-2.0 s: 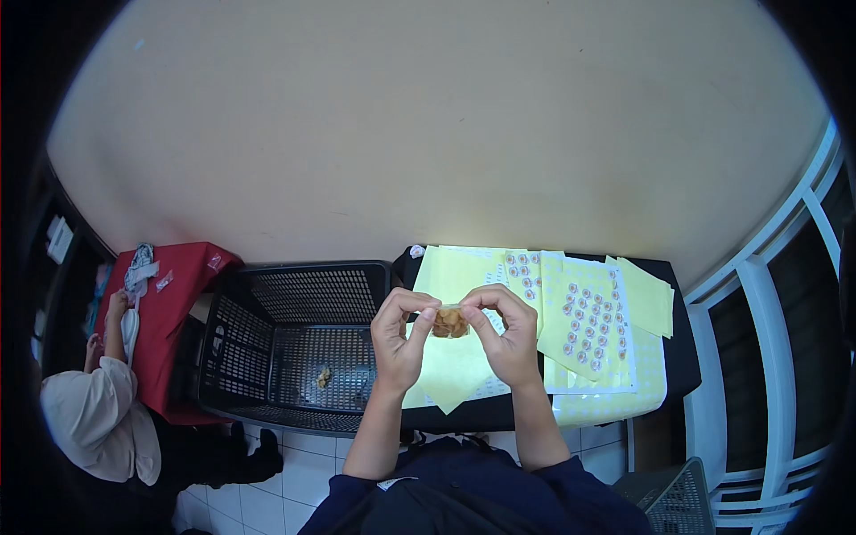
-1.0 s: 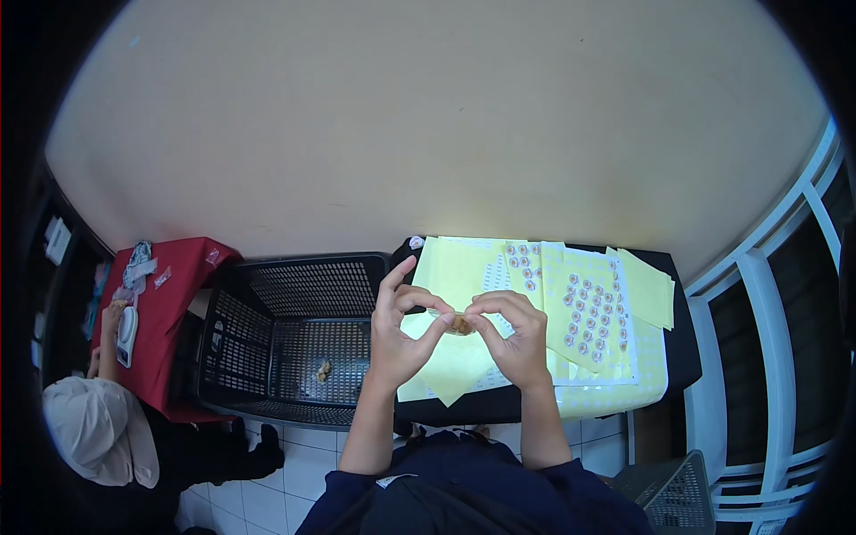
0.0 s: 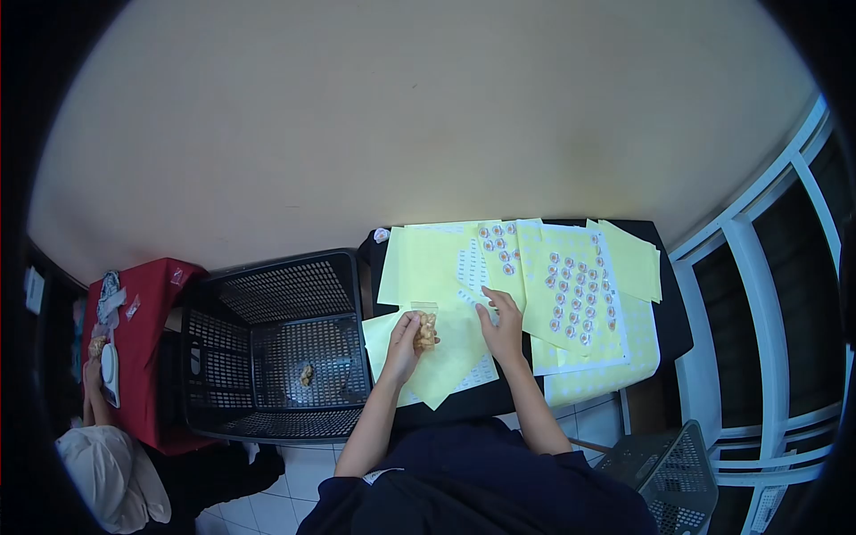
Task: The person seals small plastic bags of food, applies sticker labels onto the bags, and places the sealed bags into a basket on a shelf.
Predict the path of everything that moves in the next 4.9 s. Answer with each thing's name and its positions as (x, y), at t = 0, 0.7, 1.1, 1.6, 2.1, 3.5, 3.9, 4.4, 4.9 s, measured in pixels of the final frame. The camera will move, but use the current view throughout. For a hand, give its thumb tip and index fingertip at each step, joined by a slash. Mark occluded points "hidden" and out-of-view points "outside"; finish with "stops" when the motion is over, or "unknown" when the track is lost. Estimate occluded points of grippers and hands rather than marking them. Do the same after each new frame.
small clear bag of snacks: (425, 328) (425, 324) (425, 325) (426, 324) (426, 325) (433, 302) (429, 300) (430, 298) (435, 281)
small white sticker label: hidden hidden hidden hidden hidden hidden hidden (456, 301) (481, 291)
strip of white labels: hidden hidden hidden hidden hidden (471, 300) (465, 303) (453, 298) (476, 307)
left hand: (417, 317)/(426, 320) (415, 313)/(425, 316) (414, 313)/(427, 315) (416, 312)/(425, 316) (414, 312)/(427, 315) (448, 293)/(432, 282) (445, 297)/(428, 290) (447, 294)/(430, 290) (450, 287)/(432, 273)
right hand: (478, 306)/(481, 292) (454, 303)/(467, 277) stops

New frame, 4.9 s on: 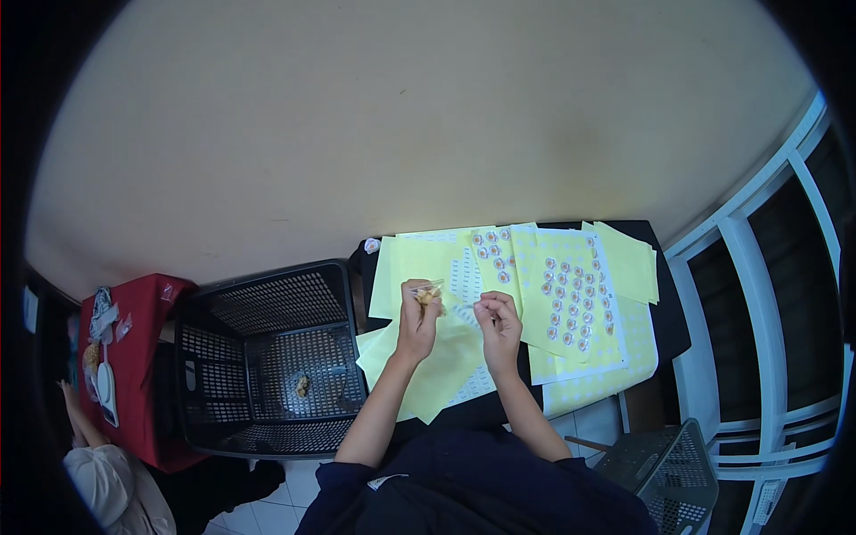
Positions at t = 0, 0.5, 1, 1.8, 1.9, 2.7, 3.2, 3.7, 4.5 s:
small clear bag of snacks: (428, 296) (446, 317) (471, 338) (526, 515) (527, 533) outside outside hidden hidden
small white sticker label: (476, 305) (453, 312) (477, 330) (535, 509) (539, 528) outside outside hidden hidden
left hand: (444, 302)/(425, 287) (460, 324)/(446, 305) (484, 344)/(472, 324) (532, 505)/(534, 502) (533, 523)/(535, 521) outside outside (623, 517)/(626, 505) outside/(577, 531)
right hand: (473, 311)/(475, 309) (465, 312)/(462, 307) (485, 332)/(490, 329) (540, 514)/(565, 515) (541, 534)/(567, 534) outside outside unknown

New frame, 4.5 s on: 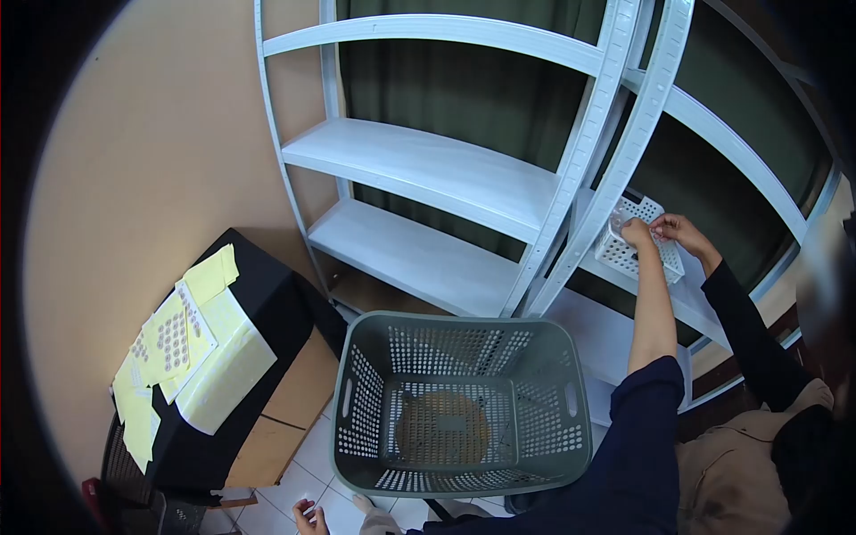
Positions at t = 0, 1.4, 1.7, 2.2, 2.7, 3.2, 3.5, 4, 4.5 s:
small clear bag of snacks: (179, 510) (179, 510) (179, 510) (179, 510) (179, 509) (168, 511) (126, 490) (120, 516) (119, 519)
left hand: (320, 508)/(305, 499) outside outside (163, 518)/(165, 520) (184, 518)/(186, 522) (166, 510)/(171, 512) (126, 496)/(130, 498) (120, 519)/(121, 517) (117, 519)/(118, 517)
right hand: (631, 228)/(632, 224) (126, 497)/(121, 495) (172, 498)/(173, 496) (174, 464)/(176, 463) (177, 465)/(178, 462) (164, 478)/(165, 477) (129, 480)/(131, 479) (119, 493)/(122, 496) (114, 508)/(116, 511)

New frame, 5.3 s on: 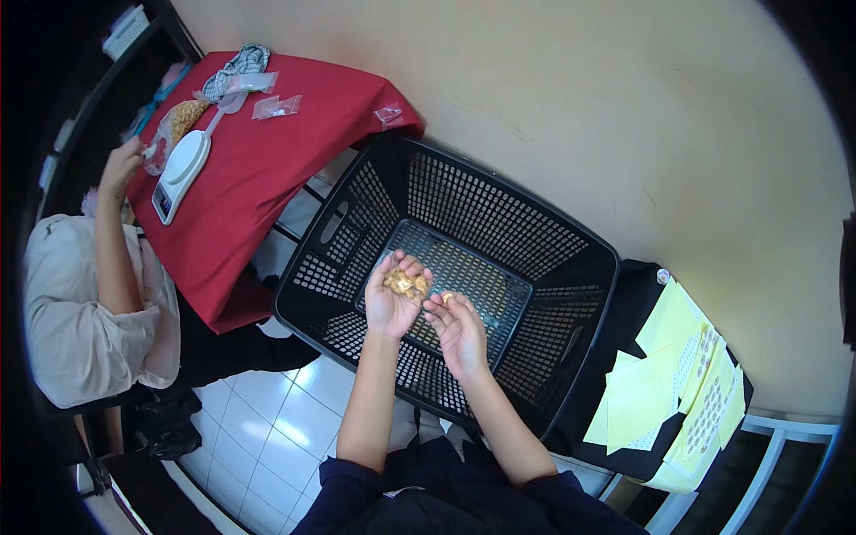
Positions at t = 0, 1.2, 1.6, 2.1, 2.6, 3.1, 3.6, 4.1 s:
small clear bag of snacks: (405, 284) (420, 294) (413, 293) (412, 289) (362, 240) (274, 155) stops
small clear bag of snacks: hidden hidden hidden hidden hidden (355, 222) (386, 206) (549, 355)
left hand: (385, 256)/(397, 257) (400, 265)/(414, 270) (389, 266)/(406, 269) (383, 268)/(403, 263) (324, 252)/(347, 234) (371, 350)/(384, 340) (386, 337)/(392, 327) (536, 367)/(537, 348)
right hand: (453, 299)/(445, 295) (438, 304)/(441, 300) (438, 304)/(434, 298) (424, 298)/(428, 294) (386, 240)/(384, 238) (290, 149)/(295, 144) (382, 211)/(369, 215) (583, 373)/(567, 359)

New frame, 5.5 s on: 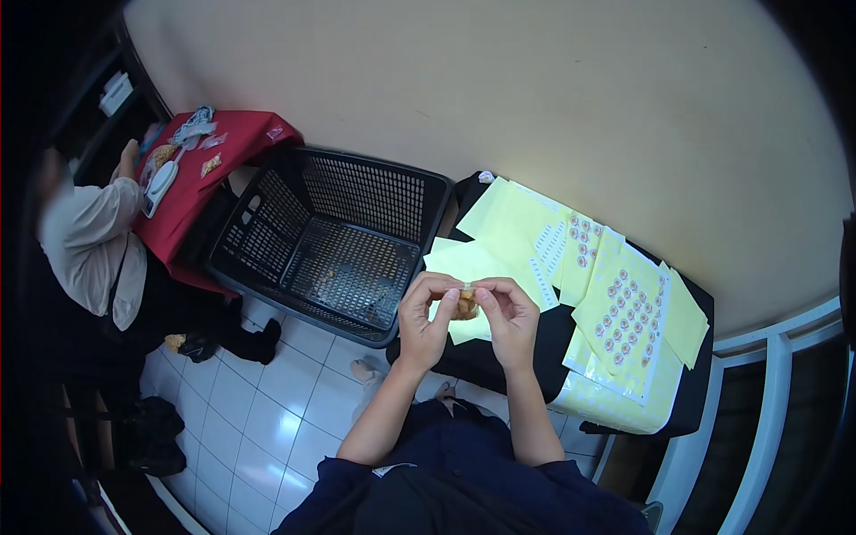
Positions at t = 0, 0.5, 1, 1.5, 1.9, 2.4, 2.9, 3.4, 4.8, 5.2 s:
small clear bag of snacks: (464, 304) (455, 301) (411, 317) (292, 320) (248, 344) (255, 341) (256, 342) (255, 333) (226, 327) (217, 352)
loose snack pieces: hidden hidden hidden hidden (322, 272) hidden hidden hidden (182, 155) (161, 172)
left hand: (454, 292)/(458, 289) (439, 288)/(444, 287) (389, 305)/(387, 301) (262, 303)/(259, 308) (226, 319)/(227, 322) (231, 314)/(232, 319) (234, 315)/(234, 317) (231, 307)/(231, 310) (197, 304)/(199, 307) (183, 326)/(184, 329)
right hand: (479, 293)/(478, 286) (471, 291)/(471, 287) (402, 303)/(402, 297) (307, 252)/(309, 246) (333, 272)/(334, 265) (325, 271)/(326, 270) (319, 284)/(320, 283) (323, 282)/(323, 280) (180, 155)/(183, 151) (158, 171)/(161, 170)

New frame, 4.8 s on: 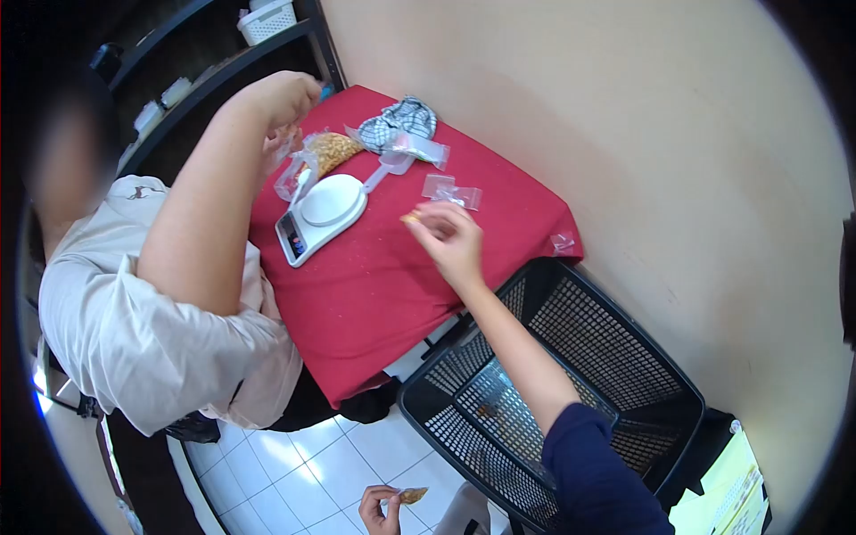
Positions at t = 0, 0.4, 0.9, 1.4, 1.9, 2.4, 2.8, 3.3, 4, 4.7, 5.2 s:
small clear bag of snacks: (411, 495) (375, 505) (399, 507) (464, 528) outside stops
loose snack pieces: (409, 217) (333, 193) (338, 197) stops
left hand: (396, 495)/(396, 497) (348, 490)/(349, 493) (383, 506)/(382, 509) (451, 527)/(448, 530) (458, 534)/outside outside stops
right hand: (413, 223)/(420, 217) (331, 195)/(335, 192) (505, 239)/(515, 236) (532, 431)/(533, 429) (520, 424)/(520, 421) (521, 423)/(523, 421) (538, 411)/(538, 408) (524, 410)/(525, 407) (535, 415)/(532, 415) (519, 430)/(523, 428) (533, 426)/(529, 426)

